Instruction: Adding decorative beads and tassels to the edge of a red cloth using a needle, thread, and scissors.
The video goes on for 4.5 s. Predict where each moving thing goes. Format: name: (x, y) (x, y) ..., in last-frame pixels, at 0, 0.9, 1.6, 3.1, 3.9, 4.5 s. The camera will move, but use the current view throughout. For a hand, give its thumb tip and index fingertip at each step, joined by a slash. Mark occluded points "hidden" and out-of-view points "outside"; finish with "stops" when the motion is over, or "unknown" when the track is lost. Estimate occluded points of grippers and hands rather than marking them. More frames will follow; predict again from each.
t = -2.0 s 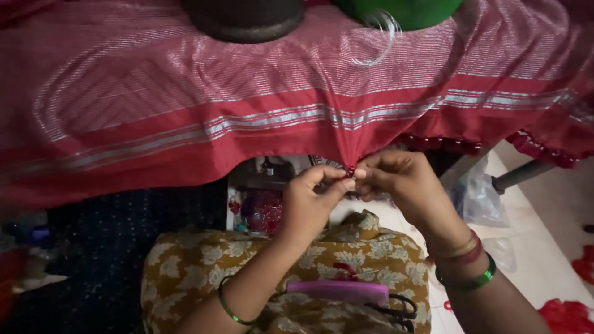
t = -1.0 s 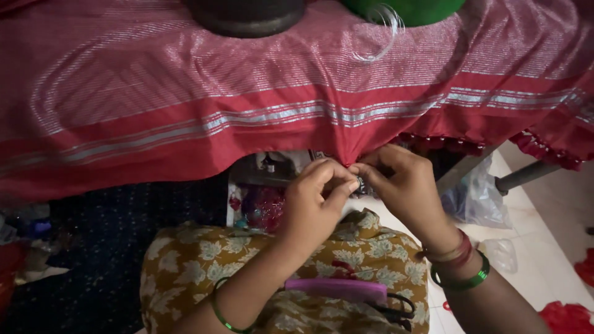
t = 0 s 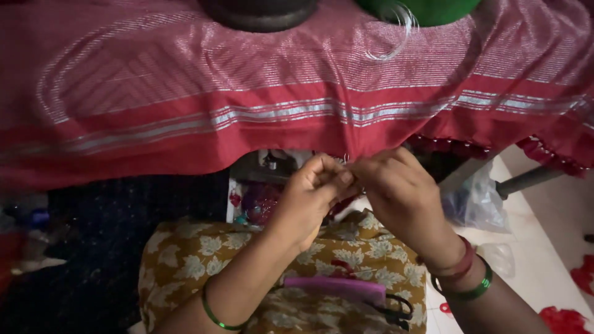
left hand: (346, 174)/(345, 173) (361, 199)/(356, 192) (340, 179)/(343, 171) (340, 170)/(341, 168) (356, 184)/(351, 180) (338, 164)/(336, 166)
right hand: (362, 176)/(357, 164) (373, 154)/(383, 147) (370, 184)/(371, 173) (355, 172)/(353, 163) (392, 182)/(399, 165) (377, 184)/(387, 181)

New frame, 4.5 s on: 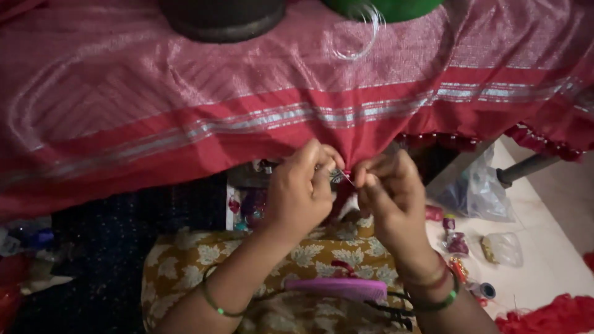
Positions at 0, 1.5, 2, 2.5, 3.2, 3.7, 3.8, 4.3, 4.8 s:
black-handled scissors: (385, 310) hidden (405, 246) (425, 239) (401, 188) (391, 191) (387, 201) (369, 300) (372, 302)
crimson tassel thread bundle: (342, 195) hidden hidden (311, 200) (320, 202) (324, 200) (319, 212) (280, 260) (275, 246)
left hand: (327, 162)/(325, 163) (324, 176)/(319, 175) (316, 182)/(314, 183) (326, 165)/(328, 160) (324, 177)/(330, 180) (327, 181)/(334, 185) (321, 194)/(328, 197) (259, 279)/(268, 283) (250, 242)/(259, 242)

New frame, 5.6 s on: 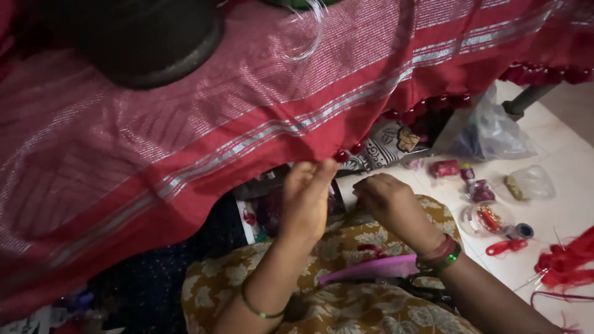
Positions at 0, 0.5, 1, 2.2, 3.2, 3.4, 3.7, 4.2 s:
red cloth with silver stripes: (251, 116) (229, 125) (239, 121) (232, 118) (235, 114) (238, 119) (231, 123) (226, 121)
pink comb: (369, 270) (369, 270) (369, 270) (369, 270) (369, 270) (369, 270) (348, 275) (347, 284)
crimson tassel thread bundle: (295, 231) (305, 211) (312, 209) (304, 198) (360, 111) (339, 159) (314, 215) (306, 204)
left hand: (319, 163)/(322, 178) (289, 191)/(273, 170) (296, 190)/(286, 182) (295, 167)/(311, 165) (298, 182)/(307, 177) (294, 190)/(296, 180) (307, 182)/(321, 176) (300, 184)/(314, 175)
right hand: (361, 196)/(358, 187) (326, 188)/(319, 188) (323, 186)/(317, 187) (327, 139)/(336, 135) (456, 15)/(425, 23) unknown

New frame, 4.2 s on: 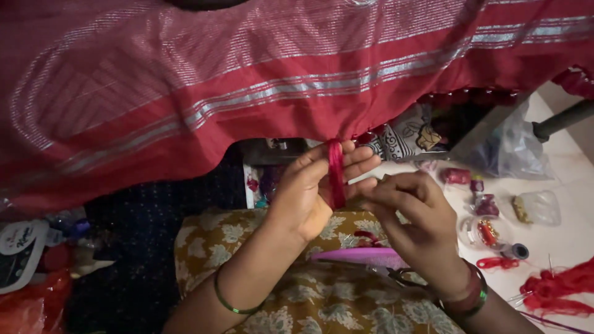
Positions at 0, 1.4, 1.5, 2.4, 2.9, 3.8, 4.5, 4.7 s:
red cloth with silver stripes: (274, 71) (284, 73) (281, 72) (277, 75) (265, 114) (286, 61) (282, 47) (278, 44)
pink comb: (360, 258) (360, 258) (360, 258) (360, 258) (360, 258) (426, 136) (412, 129) (414, 141)
crimson tassel thread bundle: (336, 173) (329, 170) (329, 170) (333, 161) (343, 169) hidden (343, 163) (327, 141)
left hand: (334, 152)/(351, 146) (313, 154)/(309, 149) (322, 146)/(321, 151) (329, 155)/(341, 158) (338, 131)/(341, 130) (343, 121)/(349, 127) (337, 120)/(339, 123) (334, 119)/(339, 123)
right hand: (369, 209)/(370, 194) (341, 144)/(332, 154) (344, 150)/(333, 159) (344, 161)/(332, 158) (348, 146)/(345, 149) (397, 162)/(382, 142) (378, 152)/(364, 136) (379, 157)/(360, 159)

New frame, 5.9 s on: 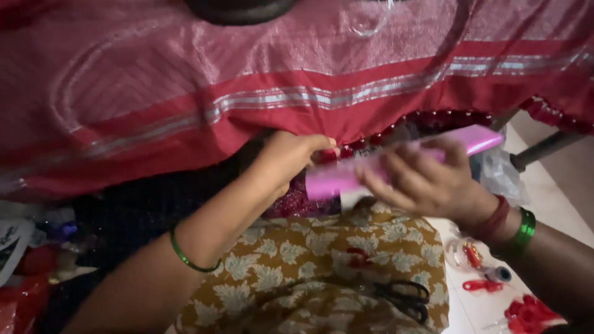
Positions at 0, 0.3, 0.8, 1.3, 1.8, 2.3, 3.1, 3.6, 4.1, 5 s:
red cloth with silver stripes: (294, 76) (295, 80) (286, 89) (307, 96) (302, 97) (291, 102) (288, 95) stops
pink comb: (404, 162) (401, 194) (358, 269) (358, 269) (358, 269) (358, 269) (380, 259) (367, 259) (347, 286) (515, 245)
crimson tassel thread bundle: (327, 158) (330, 180) (332, 181) (345, 183) (370, 201) (339, 210) (488, 255) (335, 280) (242, 215) (363, 251)
left hand: (330, 142)/(333, 146) (331, 144)/(336, 148) (333, 170)/(344, 175) (339, 165)/(341, 172) (335, 176)/(336, 181) (337, 173)/(351, 178) (365, 263)/(371, 259) (336, 260)/(339, 257) (234, 212)/(236, 206) (364, 214)/(367, 210)
right hand: (372, 183)/(354, 173) (376, 210)/(363, 200) (356, 228)/(355, 210) (359, 175)/(347, 180) (390, 205)/(378, 222) (343, 237)/(336, 240) (456, 279)/(446, 256) (366, 249)/(374, 227) (386, 280)/(378, 259) (498, 283)/(506, 283)

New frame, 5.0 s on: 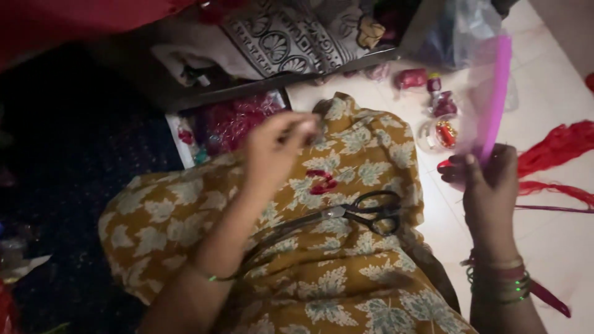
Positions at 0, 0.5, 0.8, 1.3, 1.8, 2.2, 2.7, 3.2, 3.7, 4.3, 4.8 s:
red cloth with silver stripes: (74, 20) (74, 20) (74, 20) (74, 20) (74, 20) (74, 20) (74, 20) (74, 20) outside outside outside
pink comb: (490, 107) (398, 159) (388, 159) (425, 138) (433, 143) (444, 149) (356, 200) stops
crimson tassel thread bundle: (321, 167) (381, 160) (376, 166) (368, 164) (363, 166) (361, 166) (337, 160) (294, 151) hidden hidden hidden
left hand: (306, 128)/(310, 121) (353, 179)/(354, 179) (336, 185)/(340, 185) (328, 186)/(330, 186) (323, 187)/(325, 186) (317, 182)/(319, 182) (271, 163)/(270, 158) (300, 168)/(299, 157) (231, 104)/(233, 97) (249, 115)/(254, 116) (243, 94)/(253, 125)
right hand: (471, 154)/(479, 151) (424, 189)/(415, 190) (428, 186)/(430, 177) (423, 178)/(431, 168) (419, 192)/(425, 181) (437, 185)/(439, 180) (393, 162)/(392, 148) (316, 138)/(305, 135) (305, 106)/(290, 92) (291, 108)/(286, 110) (270, 115)/(269, 106)

